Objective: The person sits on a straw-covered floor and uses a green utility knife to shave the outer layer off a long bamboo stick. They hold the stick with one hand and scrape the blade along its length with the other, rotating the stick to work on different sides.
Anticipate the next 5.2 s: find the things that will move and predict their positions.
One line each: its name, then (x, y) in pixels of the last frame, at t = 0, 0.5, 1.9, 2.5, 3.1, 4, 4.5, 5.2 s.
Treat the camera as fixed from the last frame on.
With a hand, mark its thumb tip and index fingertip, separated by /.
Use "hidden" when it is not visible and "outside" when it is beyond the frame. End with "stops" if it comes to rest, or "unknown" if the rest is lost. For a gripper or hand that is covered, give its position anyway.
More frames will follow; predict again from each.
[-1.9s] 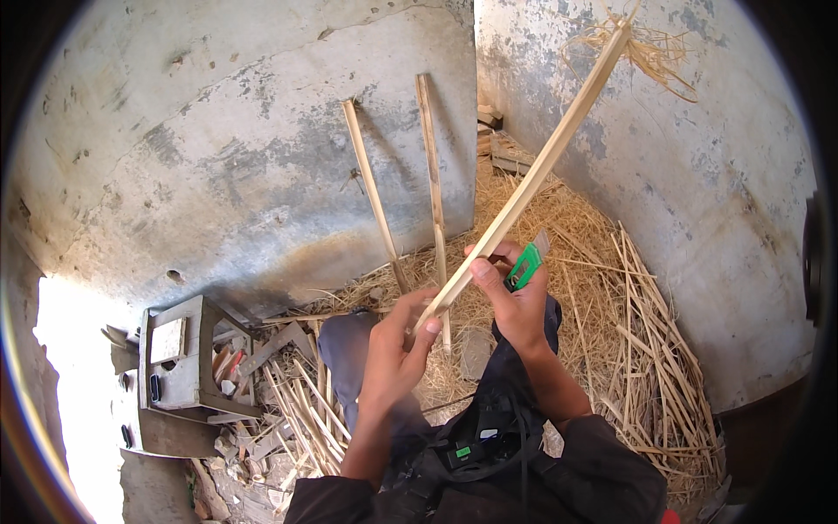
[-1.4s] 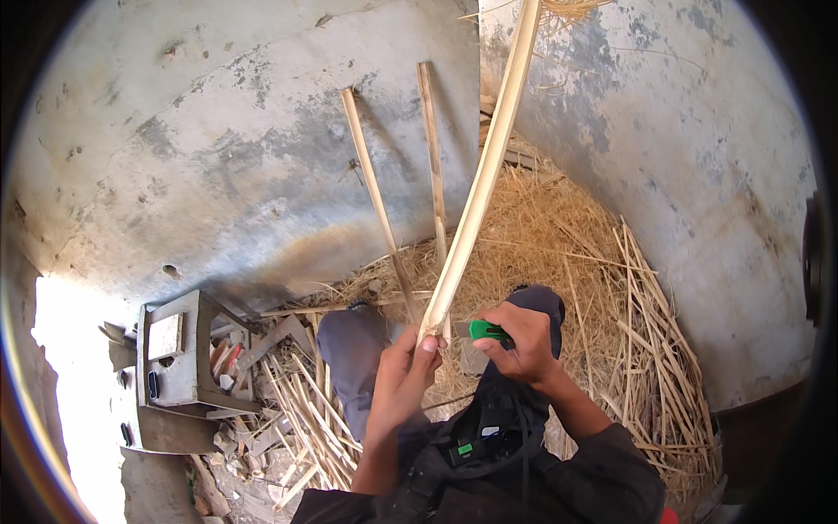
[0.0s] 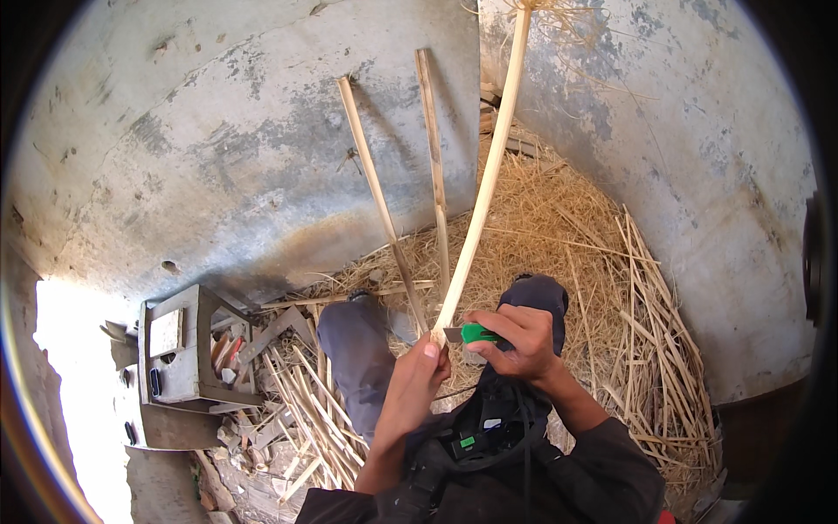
long pale bamboo stick with frayed tip: (492, 173) (487, 186) (489, 209) (488, 204) (506, 234) (486, 191) (489, 198) (486, 210)
green utility knife: (477, 334) (478, 324) (522, 268) (487, 312) (552, 223) (479, 327) (478, 324) (479, 318)
left hand: (431, 340)/(448, 356) (427, 346)/(440, 359) (423, 359)/(425, 362) (436, 357)/(435, 354) (438, 375)/(437, 379) (432, 358)/(448, 351) (430, 358)/(442, 358) (427, 360)/(435, 375)
right hand: (463, 348)/(470, 316) (466, 334)/(478, 305) (514, 271)/(514, 262) (476, 321)/(482, 299) (549, 221)/(551, 210) (472, 341)/(480, 316) (469, 336)/(476, 315) (470, 330)/(479, 307)

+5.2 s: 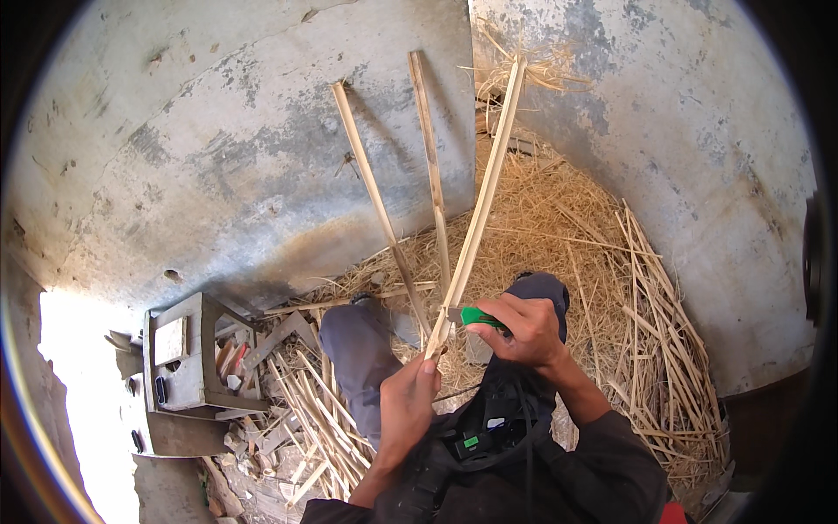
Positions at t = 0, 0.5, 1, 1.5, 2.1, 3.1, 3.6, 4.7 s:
long pale bamboo stick with frayed tip: (482, 210) (474, 231) (484, 214) (498, 232) (490, 238) (482, 279) (482, 258) (476, 261)
green utility knife: (478, 317) (521, 272) (481, 316) (506, 276) (505, 270) (556, 195) (518, 248) (522, 225)
left hand: (427, 360)/(436, 376) (422, 378)/(434, 374) (432, 371)/(441, 372) (434, 379)/(439, 386) (428, 381)/(437, 370) (415, 404)/(420, 405) (412, 390)/(420, 389) (408, 394)/(412, 395)
right hand: (469, 330)/(478, 307) (509, 278)/(513, 265) (468, 330)/(480, 306) (494, 285)/(504, 270) (494, 278)/(504, 263) (546, 192)/(550, 190) (503, 252)/(509, 241) (508, 229)/(513, 219)

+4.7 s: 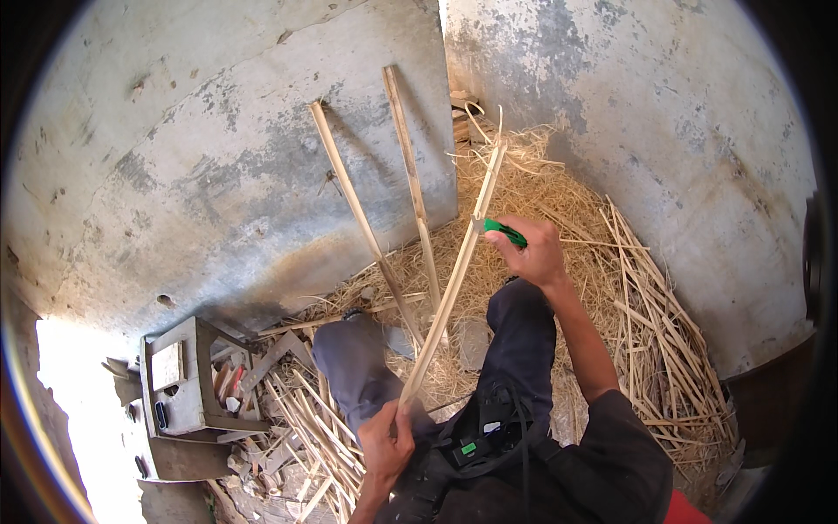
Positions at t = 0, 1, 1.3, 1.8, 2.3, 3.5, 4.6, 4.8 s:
long pale bamboo stick with frayed tip: (460, 270) (451, 289) (447, 290) (383, 226) (386, 190) (529, 155) (520, 152) (433, 201)
green utility knife: (501, 231) (506, 196) (503, 196) (496, 240) (418, 305) (332, 320) (363, 320) (361, 319)
left hand: (402, 404)/(407, 405) (396, 413)/(399, 412) (397, 413)/(399, 412) (379, 375)/(385, 374) (417, 337)/(407, 337) (356, 333)/(345, 341) (358, 344)/(359, 335) (361, 336)/(364, 320)
right hand: (487, 236)/(493, 225) (492, 195)/(498, 192) (492, 190)/(496, 193) (492, 231)/(480, 225) (419, 307)/(411, 300) (496, 216)/(472, 231) (500, 194)/(491, 174) (450, 239)/(443, 232)

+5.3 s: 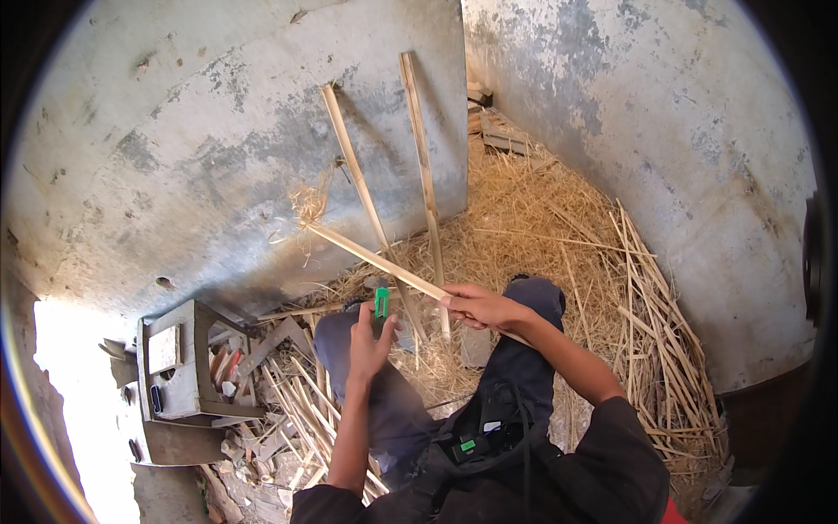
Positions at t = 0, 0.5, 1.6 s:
long pale bamboo stick with frayed tip: (422, 286) (416, 299) (383, 267)
green utility knife: (381, 303) (400, 307) (385, 284)
left hand: (395, 316)/(386, 308) (397, 313)/(396, 308) (387, 296)/(379, 290)
right hand: (442, 302)/(430, 309) (437, 319)/(426, 319) (420, 284)/(405, 270)

